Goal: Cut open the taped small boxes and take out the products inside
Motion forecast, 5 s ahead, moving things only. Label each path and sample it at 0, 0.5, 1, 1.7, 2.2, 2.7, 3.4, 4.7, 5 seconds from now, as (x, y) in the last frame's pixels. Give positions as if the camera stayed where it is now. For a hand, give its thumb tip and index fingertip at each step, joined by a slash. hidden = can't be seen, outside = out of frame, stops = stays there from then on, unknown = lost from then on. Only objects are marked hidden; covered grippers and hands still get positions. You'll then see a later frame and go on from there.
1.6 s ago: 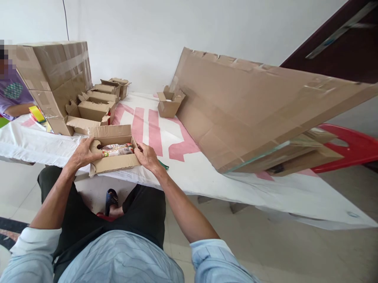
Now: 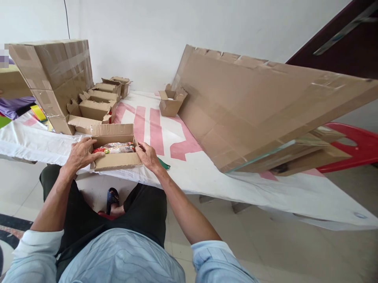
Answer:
small open cardboard box: (115, 149) (114, 148) (115, 148) (113, 145) (117, 146) (119, 149) (119, 151) (90, 138) (90, 138)
red and clear rice cracker bag: (115, 149) (115, 149) (115, 149) (115, 149) (115, 149) (116, 151) (118, 120) (118, 149) (120, 151)
left hand: (104, 153)/(98, 143) (104, 158)/(100, 138) (105, 160)/(98, 140) (103, 157)/(96, 138) (105, 163)/(100, 141) (109, 164)/(102, 139) (107, 157)/(103, 135) (108, 166)/(103, 146) (107, 168)/(108, 152)
right hand: (135, 146)/(133, 144) (132, 148)/(133, 145) (129, 157)/(133, 143) (130, 151)/(132, 137) (133, 143)/(131, 139) (129, 147)/(126, 150) (137, 109)/(138, 112) (135, 145)/(127, 145) (138, 144)/(131, 146)

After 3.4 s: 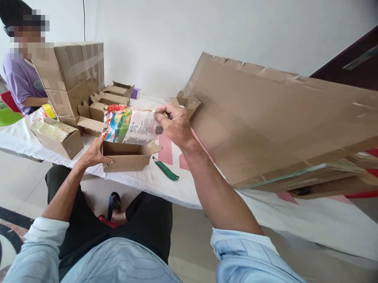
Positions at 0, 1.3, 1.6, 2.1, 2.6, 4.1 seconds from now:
small open cardboard box: (128, 156) (101, 141) stops
red and clear rice cracker bag: (131, 126) (129, 156) (131, 157) (133, 185) (127, 189) (124, 126)
left hand: (114, 162)/(112, 138) (117, 173)/(113, 150) (116, 175)/(118, 157) (113, 176)/(115, 169) (121, 141)/(126, 141) (118, 139)/(118, 128)
right hand: (151, 115)/(152, 118) (148, 153)/(137, 152) (150, 153)/(141, 153) (154, 163)/(156, 141) (145, 194)/(134, 181) (136, 123)/(130, 129)

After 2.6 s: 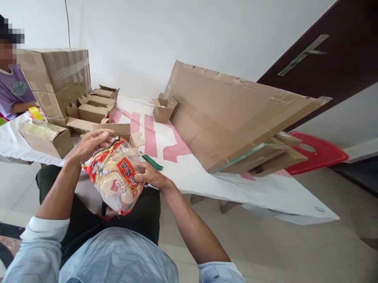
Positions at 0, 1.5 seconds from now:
red and clear rice cracker bag: (117, 176) (112, 124)
left hand: (109, 135)/(114, 136) (107, 136)/(107, 127)
right hand: (132, 178)/(123, 172) (122, 121)/(118, 127)

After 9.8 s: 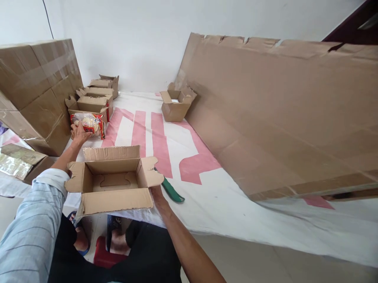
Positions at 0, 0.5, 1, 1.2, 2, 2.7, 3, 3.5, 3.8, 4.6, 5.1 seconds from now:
small open cardboard box: hidden hidden (108, 181) (90, 144) (78, 136) (65, 150) stops
small box sealed with yellowish tape: (24, 164) (24, 164) (24, 164) (24, 164) (24, 164) (24, 164) (24, 164) (28, 172) (37, 179) (101, 191) (101, 187)
left hand: (93, 134)/(84, 125) (110, 163)/(110, 154) (109, 187)/(115, 186) (90, 157)/(95, 155) (73, 141)/(77, 140) (94, 180)/(103, 169) (64, 180)/(68, 161) (42, 188)/(57, 159) (51, 188)/(65, 160) (87, 175)/(87, 163) (70, 183)/(74, 176)

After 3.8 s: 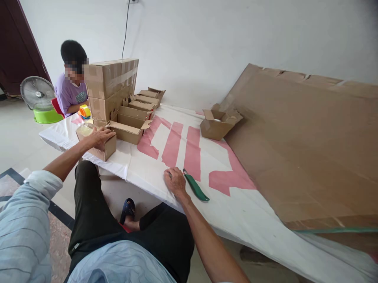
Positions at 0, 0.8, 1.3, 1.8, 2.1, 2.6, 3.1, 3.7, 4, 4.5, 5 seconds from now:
small box sealed with yellowish tape: (96, 141) (143, 161) stops
green utility knife: (196, 186) (196, 186) (196, 186) (190, 177) (191, 177) (179, 177) (167, 172) (172, 173) (179, 171) (178, 167) (171, 166)
left hand: (104, 150)/(116, 136) (137, 146)/(137, 139) (122, 148)/(123, 147) (122, 152)/(121, 148) (121, 153)/(122, 149) (122, 152)/(124, 149) (121, 153)/(125, 150) stops
right hand: (166, 172)/(164, 173) (167, 170)/(164, 173) (170, 170)/(167, 171) (188, 181)/(191, 178) (192, 181)/(191, 179) (180, 169)/(178, 176) (166, 162)/(164, 167) (173, 164)/(172, 169) (182, 163)/(177, 166) (179, 162)/(176, 165) (169, 164)/(169, 167)

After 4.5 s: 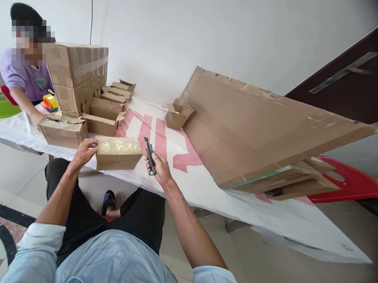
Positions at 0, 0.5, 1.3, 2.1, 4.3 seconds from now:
green utility knife: (150, 156) (144, 156) (137, 157) (136, 159) (138, 163)
right hand: (150, 152)/(148, 154) (143, 155)/(142, 157) (137, 162)/(132, 159) (136, 163)/(133, 164) (139, 161)/(137, 164)

